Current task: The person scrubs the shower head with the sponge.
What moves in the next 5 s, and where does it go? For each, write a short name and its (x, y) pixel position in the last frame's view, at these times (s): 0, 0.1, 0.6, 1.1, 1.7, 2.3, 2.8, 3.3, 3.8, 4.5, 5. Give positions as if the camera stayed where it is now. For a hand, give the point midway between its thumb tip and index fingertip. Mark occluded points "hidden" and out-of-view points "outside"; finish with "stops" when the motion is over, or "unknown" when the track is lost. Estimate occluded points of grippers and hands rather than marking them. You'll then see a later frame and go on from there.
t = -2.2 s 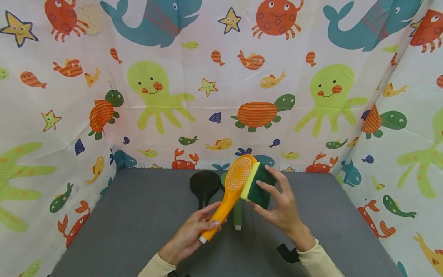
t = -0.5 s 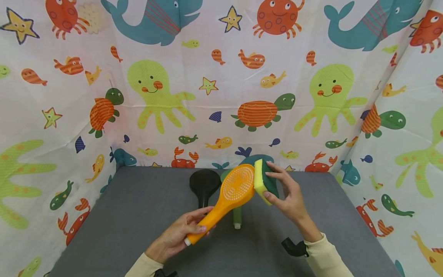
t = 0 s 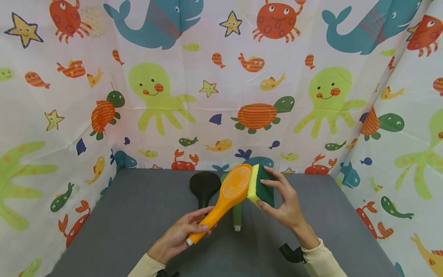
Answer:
green and yellow sponge: (261, 187) (261, 186) (267, 186) (269, 183) (262, 182) (250, 190) (251, 188) (249, 188) (251, 186) (248, 184) (246, 186)
left hand: (214, 214) (214, 215) (211, 219) (211, 220) (215, 215) (219, 212) (220, 212) stops
right hand: (261, 191) (262, 190) (268, 185) (270, 183) (258, 186) (245, 196) (246, 193) (244, 193) stops

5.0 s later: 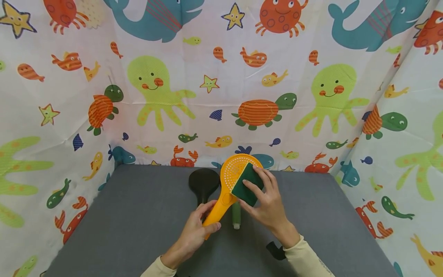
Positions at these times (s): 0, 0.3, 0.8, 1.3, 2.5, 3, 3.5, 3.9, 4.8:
orange shower head: (227, 193) (229, 194) (227, 194) (229, 194) (236, 193) (233, 188) (230, 187) (230, 186) (232, 183)
green and yellow sponge: (247, 185) (252, 179) (247, 180) (247, 178) (233, 182) (233, 188) (234, 192) (234, 193) (235, 201)
left hand: (223, 210) (224, 212) (224, 211) (225, 212) (225, 213) (223, 209) (221, 208) (222, 205) (223, 200)
right hand: (243, 190) (247, 184) (241, 186) (242, 184) (228, 188) (228, 194) (230, 198) (230, 198) (231, 209)

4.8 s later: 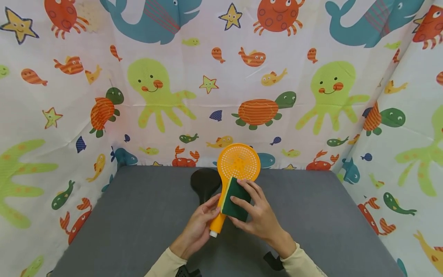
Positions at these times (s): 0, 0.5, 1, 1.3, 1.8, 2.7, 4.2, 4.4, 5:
orange shower head: (233, 182) (230, 178) (227, 176) (228, 177) (229, 179) (225, 176) (228, 181) (228, 180) (236, 179)
green and yellow sponge: (236, 199) (234, 208) (231, 210) (231, 207) (234, 200) (230, 211) (236, 206) (235, 210) (260, 207)
left hand: (224, 199) (224, 195) (221, 191) (221, 192) (223, 195) (222, 191) (224, 194) (225, 193) (234, 192)
right hand: (232, 207) (228, 215) (225, 219) (227, 216) (229, 208) (226, 219) (231, 215) (231, 220) (256, 213)

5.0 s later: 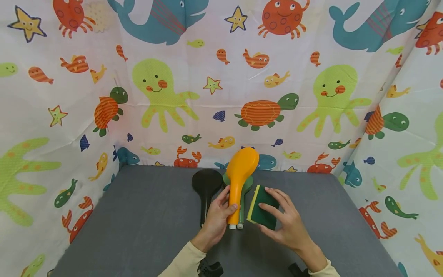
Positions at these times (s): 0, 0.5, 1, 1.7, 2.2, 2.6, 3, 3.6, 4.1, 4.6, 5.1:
orange shower head: (239, 180) (251, 184) (261, 188) (272, 191) (271, 191) (270, 192) (277, 187) stops
green and yellow sponge: (263, 208) (285, 206) (300, 207) (308, 209) (304, 208) (303, 207) (298, 206) (290, 208) (287, 208) stops
left hand: (236, 193) (252, 197) (263, 200) (273, 202) (273, 204) (270, 204) (262, 200) (240, 200) (239, 200) stops
right hand: (259, 214) (280, 211) (295, 211) (303, 212) (300, 212) (298, 211) (292, 211) (286, 213) (282, 213) stops

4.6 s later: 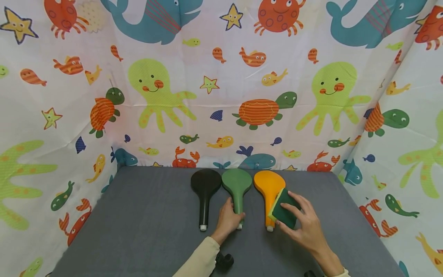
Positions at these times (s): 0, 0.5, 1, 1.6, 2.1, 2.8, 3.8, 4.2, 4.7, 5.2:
green shower head: (237, 194) (236, 195) (236, 198) (231, 191) (226, 192) (225, 188) (227, 189) (225, 193) (223, 194) (223, 190)
green and yellow sponge: (285, 209) (285, 208) (284, 208) (278, 201) (258, 198) (238, 195) (247, 192) (253, 188) (254, 187) (240, 195)
left hand: (239, 204) (237, 204) (236, 205) (230, 201) (223, 204) (223, 204) (223, 207) (219, 211) (217, 213) (218, 209)
right hand: (281, 213) (280, 214) (280, 214) (274, 208) (253, 205) (234, 202) (244, 198) (250, 193) (250, 191) (237, 202)

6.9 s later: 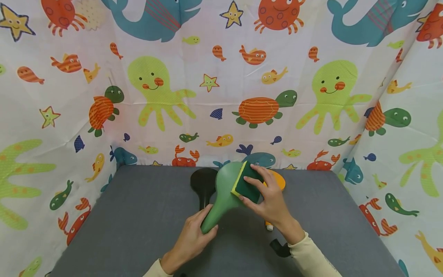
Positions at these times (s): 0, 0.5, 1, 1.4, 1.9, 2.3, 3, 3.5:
green and yellow sponge: (248, 182) (239, 192) (247, 188) (253, 180) (251, 176) (245, 181) (241, 186) (248, 177)
right hand: (244, 187) (236, 198) (243, 193) (250, 184) (248, 179) (241, 185) (236, 190) (243, 179)

